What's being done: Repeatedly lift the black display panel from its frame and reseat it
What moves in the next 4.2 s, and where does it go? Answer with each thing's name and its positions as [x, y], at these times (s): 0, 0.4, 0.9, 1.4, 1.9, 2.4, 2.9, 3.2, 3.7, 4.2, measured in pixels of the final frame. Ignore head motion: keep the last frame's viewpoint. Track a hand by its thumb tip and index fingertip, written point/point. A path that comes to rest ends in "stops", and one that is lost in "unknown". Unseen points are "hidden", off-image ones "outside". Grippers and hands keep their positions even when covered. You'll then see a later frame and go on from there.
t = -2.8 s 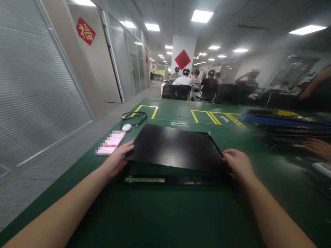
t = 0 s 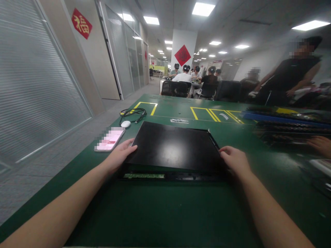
left hand: [139, 147]/[140, 139] [140, 147]/[141, 138] [141, 147]/[143, 139] [141, 148]/[143, 139] [140, 148]/[143, 139] [139, 147]/[141, 138] [139, 144]/[139, 138] [139, 147]/[139, 141] [139, 153]/[139, 148] [139, 154]/[139, 149]

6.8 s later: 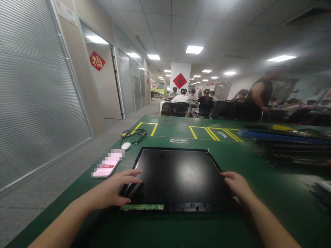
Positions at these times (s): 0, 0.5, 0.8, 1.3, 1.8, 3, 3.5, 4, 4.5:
left hand: [126, 201]/[142, 184] [126, 200]/[141, 186] [134, 188]/[140, 177] [131, 175]/[138, 172] [128, 177]/[138, 171] [133, 169]/[135, 160] [132, 169]/[133, 160] [138, 167]/[139, 163] [138, 171]/[140, 160]

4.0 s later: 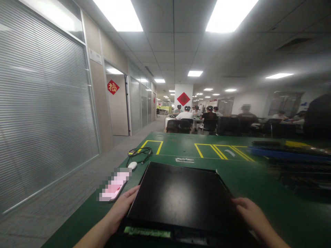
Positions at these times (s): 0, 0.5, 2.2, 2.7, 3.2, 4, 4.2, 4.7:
black display panel: [184, 194] [183, 192] [257, 182] [256, 184] [253, 183] [253, 182] [253, 183] [251, 179]
left hand: [144, 190]/[145, 185] [144, 194]/[147, 182] [150, 209]/[151, 197] [151, 210]/[152, 197] [151, 210]/[153, 197] stops
right hand: [240, 207]/[232, 202] [240, 207]/[233, 202] [278, 196]/[289, 198] [269, 200]/[273, 197] [266, 203]/[268, 198] [266, 202]/[268, 198] [267, 202]/[269, 197] [270, 197]/[272, 193]

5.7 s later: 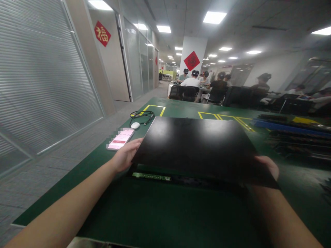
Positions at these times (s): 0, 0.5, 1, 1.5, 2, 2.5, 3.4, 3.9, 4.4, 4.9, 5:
black display panel: [199, 145] [180, 141] [177, 142] [181, 147] [181, 148] stops
left hand: [142, 144]/[151, 140] [137, 143]/[142, 132] [139, 144]/[141, 133] [143, 149]/[146, 137] [145, 152]/[147, 140] [147, 152]/[148, 141] stops
right hand: [252, 158]/[250, 154] [231, 160]/[222, 151] [230, 159]/[230, 148] [232, 159]/[236, 153] [233, 159]/[237, 154] [234, 160]/[236, 154] [233, 161]/[234, 155] [232, 161]/[231, 155] [232, 161]/[229, 156] stops

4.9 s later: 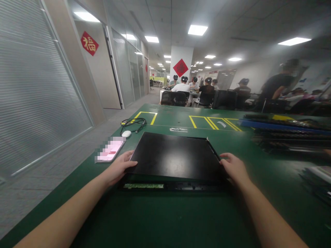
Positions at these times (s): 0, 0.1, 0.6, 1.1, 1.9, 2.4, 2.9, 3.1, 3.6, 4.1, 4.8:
left hand: [140, 163]/[140, 152] [140, 163]/[140, 152] [141, 163]/[140, 153] [141, 164]/[140, 153] [141, 164]/[140, 153] [141, 165]/[140, 153] [141, 164]/[140, 153] [141, 164]/[142, 153] [137, 155]/[141, 150] [139, 156]/[142, 147] [140, 153]/[141, 148]

